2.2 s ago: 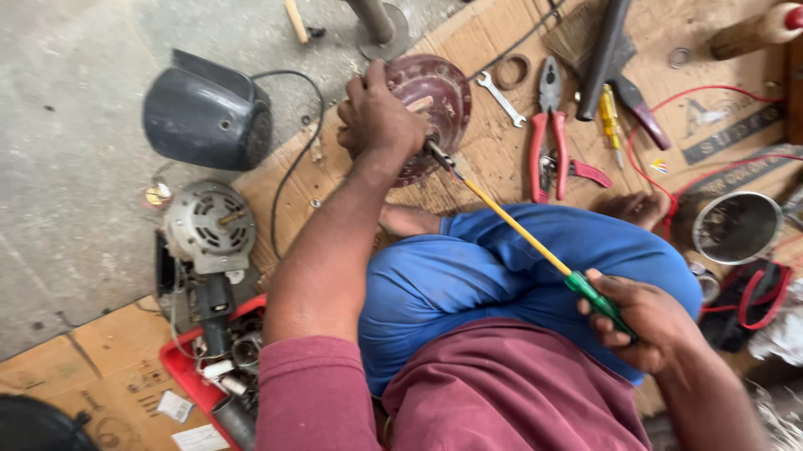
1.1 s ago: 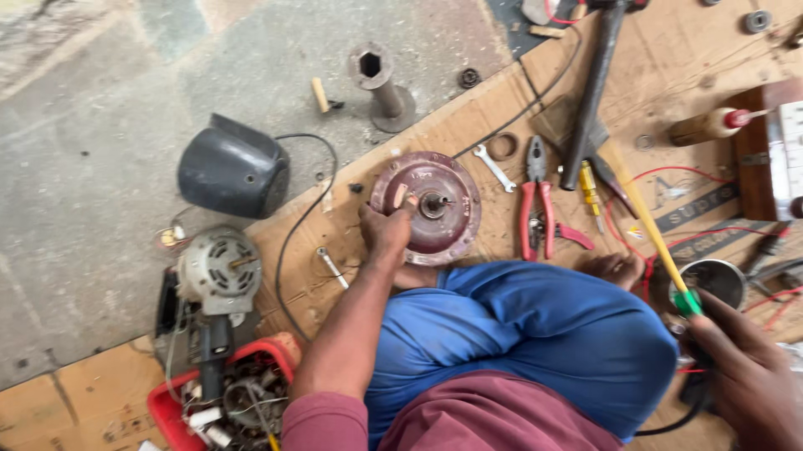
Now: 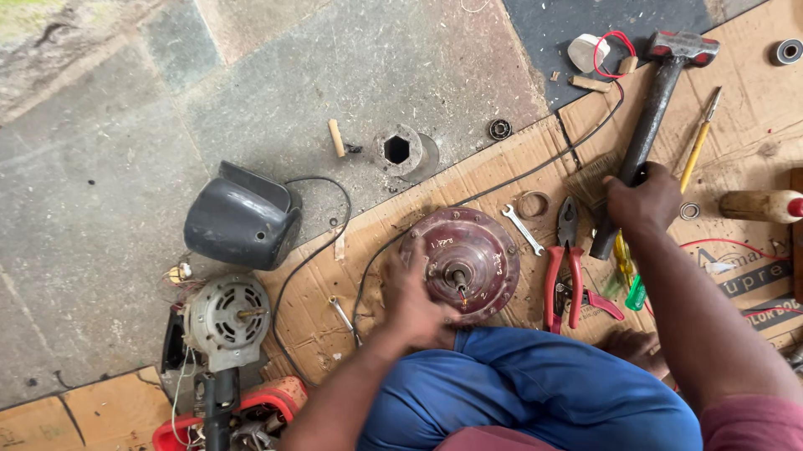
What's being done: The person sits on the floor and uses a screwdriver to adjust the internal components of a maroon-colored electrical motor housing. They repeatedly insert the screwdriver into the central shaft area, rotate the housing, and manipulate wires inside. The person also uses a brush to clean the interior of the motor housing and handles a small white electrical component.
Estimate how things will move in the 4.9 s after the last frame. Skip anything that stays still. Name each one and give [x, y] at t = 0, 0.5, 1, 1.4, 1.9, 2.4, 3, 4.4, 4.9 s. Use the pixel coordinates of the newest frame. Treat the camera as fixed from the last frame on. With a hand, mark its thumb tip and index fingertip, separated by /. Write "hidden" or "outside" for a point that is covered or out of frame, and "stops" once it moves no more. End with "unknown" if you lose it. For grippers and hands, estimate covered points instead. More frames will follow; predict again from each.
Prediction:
maroon round motor housing: [459, 266] [457, 263] [456, 268] [458, 275] [456, 272] [455, 276] [441, 277] stops
hammer with red head and dark handle: [645, 132] [693, 339] [494, 295] [430, 306] [456, 315] [659, 286] [618, 175] [599, 225] [599, 225]
white electrical plug with black cord: hidden hidden hidden hidden hidden hidden hidden [287, 369] [274, 379]
left hand: [456, 304]/[419, 233] [486, 303]/[428, 234] [485, 307]/[425, 239] [483, 304]/[423, 237] [487, 309]/[423, 240] [486, 314]/[421, 243] [420, 275]/[409, 271] outside [266, 448]/[269, 439]
right hand: [612, 183]/[640, 179] [672, 225]/[664, 216] [585, 310]/[573, 300] [522, 310]/[508, 280] [510, 310]/[500, 281] [645, 237]/[663, 201] [600, 226]/[627, 203] [338, 403]/[330, 396] [615, 262]/[629, 252]

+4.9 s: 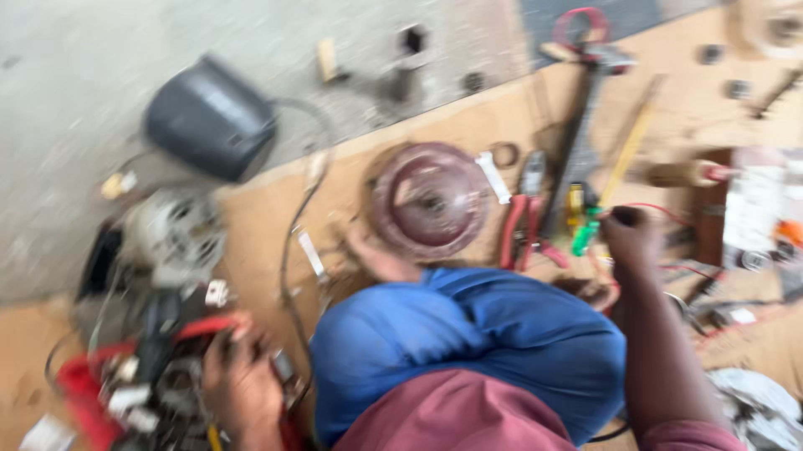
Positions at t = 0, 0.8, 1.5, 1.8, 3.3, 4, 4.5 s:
maroon round motor housing: [428, 200] [457, 188] [439, 168] stops
long yellow screwdriver with green handle: [619, 169] [701, 244] [510, 308] [500, 305] [501, 304] [502, 311] [499, 311]
left hand: [244, 336]/[247, 330] [456, 181]/[406, 164] [441, 171]/[420, 129] [439, 168]/[415, 128] [438, 176]/[413, 129] [436, 171]/[417, 125] [434, 174]/[412, 122]
right hand: [600, 215]/[611, 210] [707, 340]/[711, 327] [555, 372]/[554, 351] [550, 366]/[542, 349] [544, 354]/[549, 349] [542, 345]/[528, 358] [534, 356]/[533, 353]

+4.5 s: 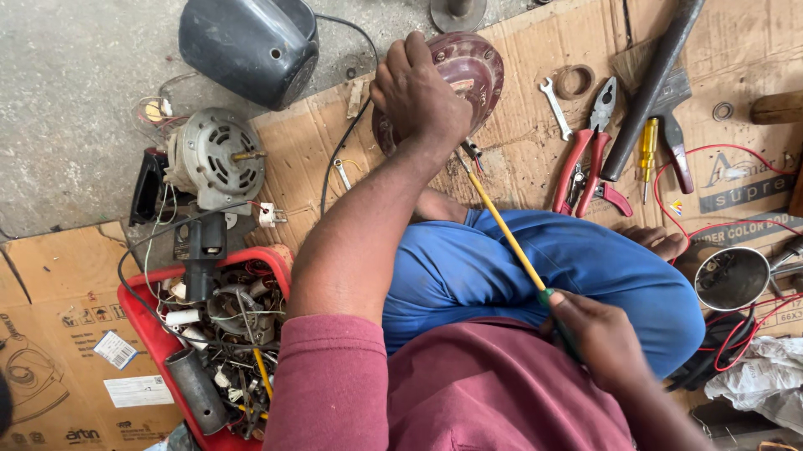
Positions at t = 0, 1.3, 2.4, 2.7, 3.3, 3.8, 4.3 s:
maroon round motor housing: [448, 91] [442, 75] [433, 87] [440, 74] [462, 79] [499, 111] [532, 108]
long yellow screwdriver with green handle: [519, 251] [532, 225] [530, 234] [519, 231] [523, 233] [684, 194] [685, 200]
left hand: [441, 102]/[412, 37] [450, 91]/[408, 23] [447, 86]/[392, 28] [450, 74]/[399, 18] [467, 86]/[438, 24] [496, 155]/[474, 81] [506, 156]/[489, 79]
right hand: [559, 296]/[557, 293] [579, 269]/[564, 253] [574, 325]/[578, 305] [568, 320]/[568, 304] [559, 330]/[542, 293] [641, 327]/[646, 300] [622, 324]/[630, 301]

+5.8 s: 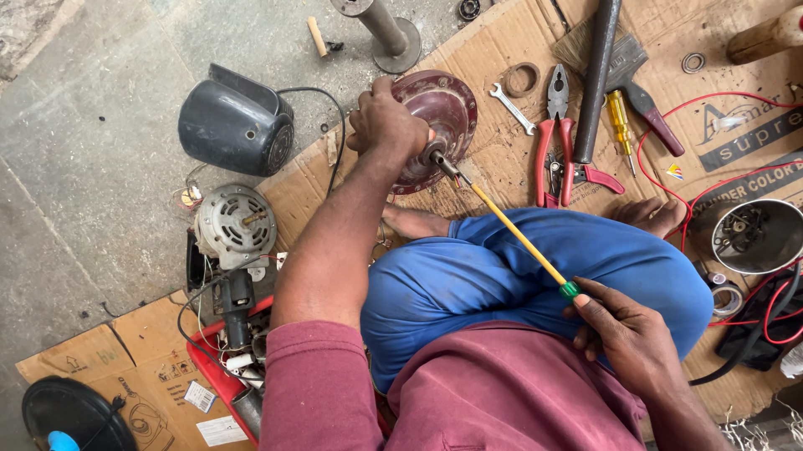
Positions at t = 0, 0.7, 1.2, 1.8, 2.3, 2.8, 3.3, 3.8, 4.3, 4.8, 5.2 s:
maroon round motor housing: [424, 129] [422, 132] [423, 126] [417, 139] [410, 148] [408, 141] [410, 141] [413, 135] [420, 139] [415, 140] [406, 148]
long yellow screwdriver with green handle: [533, 253] [533, 247] [528, 264] [521, 258] [547, 251] [546, 230] [543, 227] [534, 252] [528, 270] [529, 267] [524, 258]
left hand: [421, 136]/[388, 83] [421, 136]/[389, 89] [423, 132]/[394, 71] [424, 144]/[378, 91] [410, 146]/[368, 109] [419, 147]/[366, 104] [420, 146]/[366, 100] [420, 147]/[374, 92] [426, 141]/[375, 97] [414, 132]/[371, 95] [417, 148]/[364, 106]
right hand: [584, 300]/[575, 282] [576, 296]/[578, 271] [589, 289]/[566, 281] [557, 307]/[559, 284] [608, 291]/[594, 298] [596, 250]/[598, 258] [595, 270]/[602, 240] [586, 342]/[586, 321] [589, 375]/[580, 368] [590, 380]/[574, 347] [588, 362]/[555, 319]

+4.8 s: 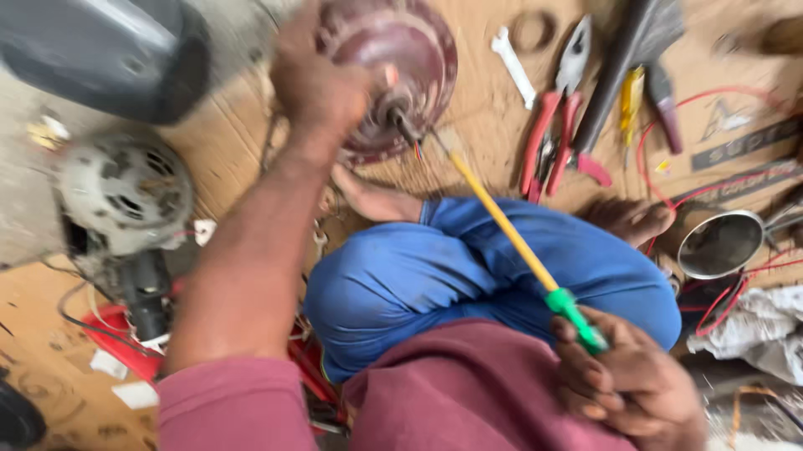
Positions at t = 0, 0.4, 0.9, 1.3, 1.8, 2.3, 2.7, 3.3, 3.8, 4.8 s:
maroon round motor housing: [383, 75] [371, 86] [374, 83] [374, 84] [377, 85] [379, 77] [373, 75] [367, 80] [343, 105] [376, 114]
long yellow screwdriver with green handle: [519, 244] [515, 246] [525, 246] [519, 250] [520, 242] [495, 233] [490, 229] [487, 239] [500, 234] outside
left hand: [382, 64]/[322, 4] [386, 87]/[313, 20] [388, 86]/[315, 18] [392, 89]/[317, 17] [387, 91]/[318, 15] [392, 85]/[321, 15] [378, 78]/[331, 27] [371, 71]/[335, 30] [328, 100]/[267, 74] [433, 91]/[424, 112]
right hand: [584, 372]/[566, 335] [571, 341]/[537, 293] [571, 301]/[580, 266] [564, 314]/[568, 271] [573, 316]/[568, 259] [552, 344]/[559, 328] [552, 361]/[552, 353] [538, 387]/[538, 363] [542, 355]/[525, 318] [556, 139]/[567, 145]

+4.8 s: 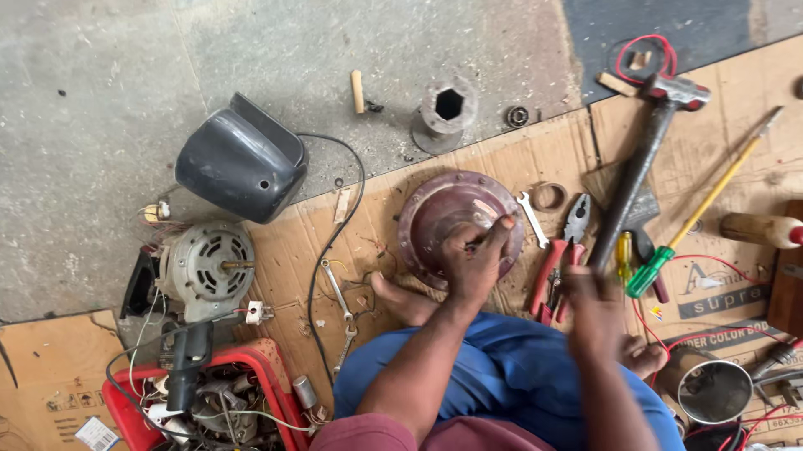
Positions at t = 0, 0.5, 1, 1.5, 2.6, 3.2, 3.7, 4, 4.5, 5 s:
maroon round motor housing: [459, 228] [525, 278] [477, 238] [466, 251] [467, 226] [462, 220] [463, 218] [473, 216] [465, 226] [470, 224]
hammer with red head and dark handle: [639, 163] [639, 163] [639, 163] [639, 163] [639, 163] [639, 163] [643, 174] [706, 220] [546, 240] [552, 241]
left hand: [509, 224]/[497, 236] [539, 339]/[543, 334] [515, 269]/[506, 281] [503, 271]/[491, 284] [497, 257]/[478, 265] [499, 239]/[485, 244] [492, 259]/[447, 186] [494, 267]/[442, 197] [486, 265]/[446, 187] [488, 268]/[448, 191]
right hand: [580, 274]/[586, 280] [583, 160]/[569, 177] [555, 346]/[551, 334] [584, 332]/[572, 314] [544, 265]/[510, 253] [531, 243]/[470, 254] [628, 169]/[649, 179] [687, 198]/[701, 167] [556, 254]/[542, 229] [538, 264]/[527, 252]

